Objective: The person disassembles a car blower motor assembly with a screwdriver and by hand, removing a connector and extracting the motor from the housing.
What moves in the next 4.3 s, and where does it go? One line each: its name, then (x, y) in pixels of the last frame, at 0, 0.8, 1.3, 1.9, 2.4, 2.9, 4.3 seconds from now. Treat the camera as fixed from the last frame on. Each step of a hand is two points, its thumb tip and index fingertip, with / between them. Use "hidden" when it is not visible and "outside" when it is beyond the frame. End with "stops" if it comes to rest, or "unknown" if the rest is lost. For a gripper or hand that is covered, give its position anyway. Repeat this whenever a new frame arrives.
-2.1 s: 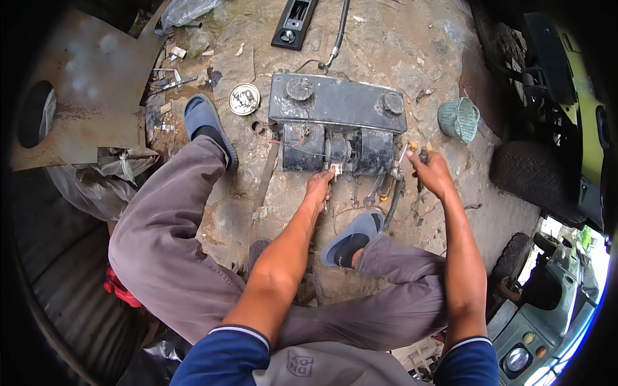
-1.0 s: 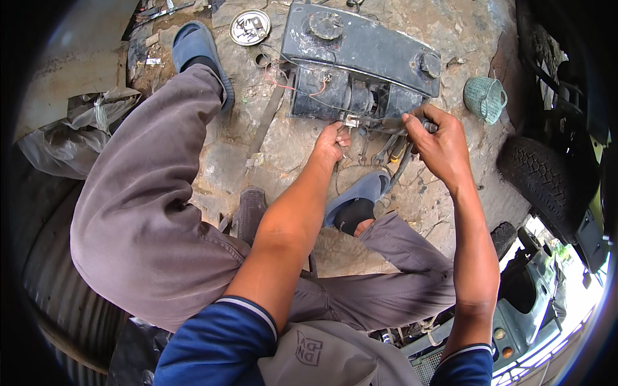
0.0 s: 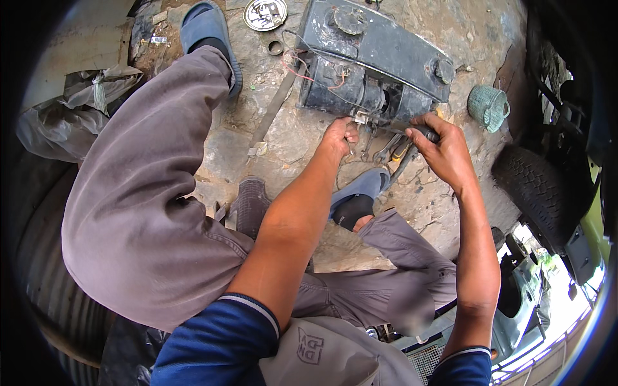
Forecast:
black-handled screwdriver: (406, 127) (402, 132) (407, 134) (398, 124) (394, 122) (396, 119) (376, 124)
right hand: (412, 133)/(417, 127) (410, 135)/(417, 136) (411, 135)/(416, 136) (401, 124)/(410, 128) (398, 125)/(413, 133) (410, 121)/(414, 133) (385, 116)/(396, 119)

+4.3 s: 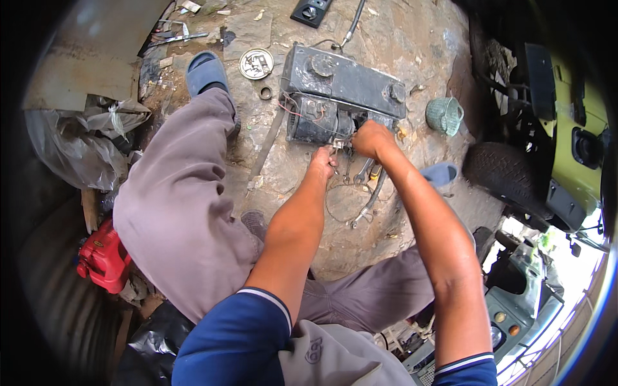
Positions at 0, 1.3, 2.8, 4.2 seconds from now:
black-handled screwdriver: (351, 144) (366, 138) stops
small silver wrench: (334, 168) (331, 173) (318, 166) (326, 162)
left hand: (331, 146)/(331, 145) (331, 150)/(332, 152) (318, 152)/(326, 150) (329, 149)/(333, 151)
right hand: (358, 136)/(366, 138) (372, 138)/(378, 141) stops

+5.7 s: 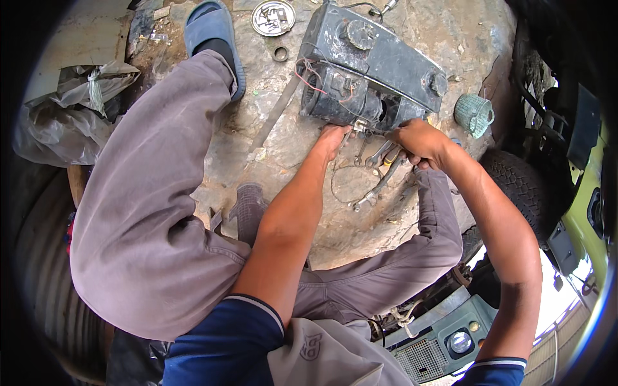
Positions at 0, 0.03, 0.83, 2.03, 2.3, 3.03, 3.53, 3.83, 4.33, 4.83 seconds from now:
right hand: (398, 137)/(400, 148) (397, 137)/(400, 145) (397, 154)/(390, 141) (410, 148)/(415, 136) (407, 146)/(413, 142) (401, 135)/(411, 137) (400, 151)/(402, 138) (403, 140)/(411, 130) stops

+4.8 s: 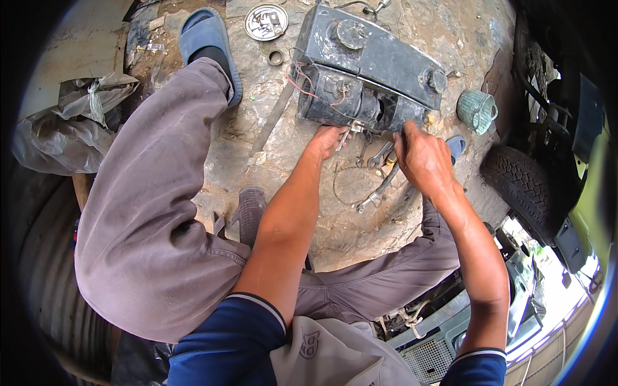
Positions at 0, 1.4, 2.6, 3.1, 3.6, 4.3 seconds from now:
black-handled screwdriver: (394, 135) (391, 136) (391, 141) (389, 140) (397, 139) (406, 158)
left hand: (347, 128)/(350, 126) (346, 127)/(349, 127) (253, 41)/(256, 48) (247, 26)/(247, 28) (256, 84)/(265, 97) (341, 123)/(344, 124)
right hand: (398, 142)/(410, 133) (390, 140)/(401, 132) (391, 151)/(398, 142) (392, 151)/(398, 143) (396, 142)/(404, 136) (407, 160)/(414, 154)

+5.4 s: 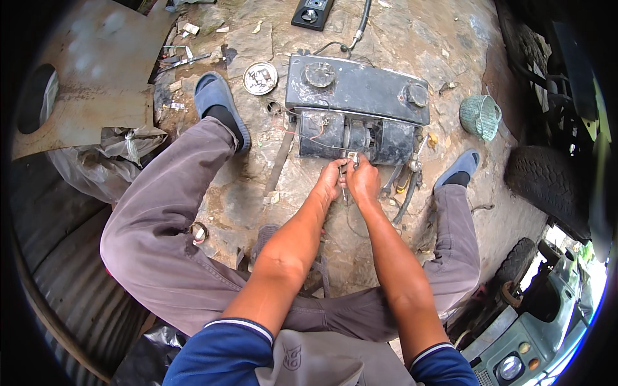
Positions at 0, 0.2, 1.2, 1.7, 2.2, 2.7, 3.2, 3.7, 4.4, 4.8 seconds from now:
black-handled screwdriver: (356, 165) (354, 161) (361, 157) (366, 171) (356, 161) (350, 157) (353, 173) (353, 180) (362, 180) (364, 180)
small silver wrench: (343, 187) (342, 187) (340, 191) (337, 196) (321, 200) (326, 194) stops
left hand: (345, 159)/(348, 163) (343, 161)/(347, 165) (346, 161)/(349, 165) (349, 165)/(351, 168) (328, 173)/(331, 173) (333, 174)/(338, 172) (339, 174)/(343, 173) (341, 177)/(345, 175) (346, 181)/(349, 177) (347, 181)/(350, 180)
right hand: (352, 162)/(358, 157) (350, 159)/(357, 162) (356, 157)/(362, 159) (357, 167)/(359, 166) (353, 157)/(357, 159) (349, 157)/(355, 160) (347, 173)/(351, 170) (347, 180)/(354, 177) (352, 181)/(354, 178) (350, 183)/(351, 183)

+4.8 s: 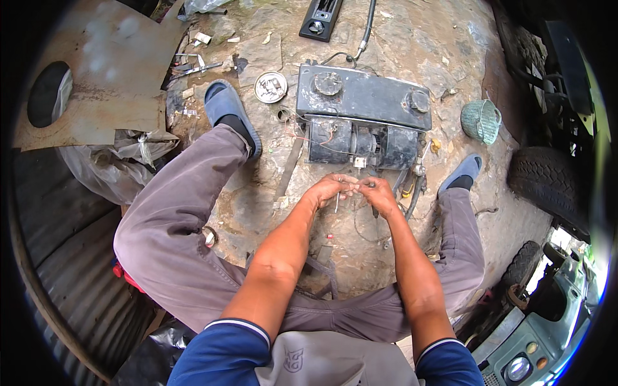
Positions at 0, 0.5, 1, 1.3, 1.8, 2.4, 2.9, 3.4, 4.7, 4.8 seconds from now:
black-handled screwdriver: (371, 184) (353, 180) hidden hidden hidden (275, 93) (253, 93) (385, 187) (378, 190) (379, 191)
left hand: (354, 186)/(357, 185) (339, 176)/(344, 177) (348, 173)/(354, 172) (347, 173)/(354, 171) (349, 177)/(356, 175) (352, 176)/(357, 173) (355, 188)/(358, 190) (358, 187)/(362, 188) (361, 190)/(362, 193) (361, 191)/(361, 194)
right hand: (358, 188)/(358, 188) (343, 180)/(347, 177) (270, 95)/(274, 94) (268, 94)/(273, 92) (268, 94)/(274, 94) (271, 95)/(278, 93) (248, 97)/(255, 98) (370, 184)/(372, 183) (368, 189)/(369, 189) (368, 190)/(367, 190)

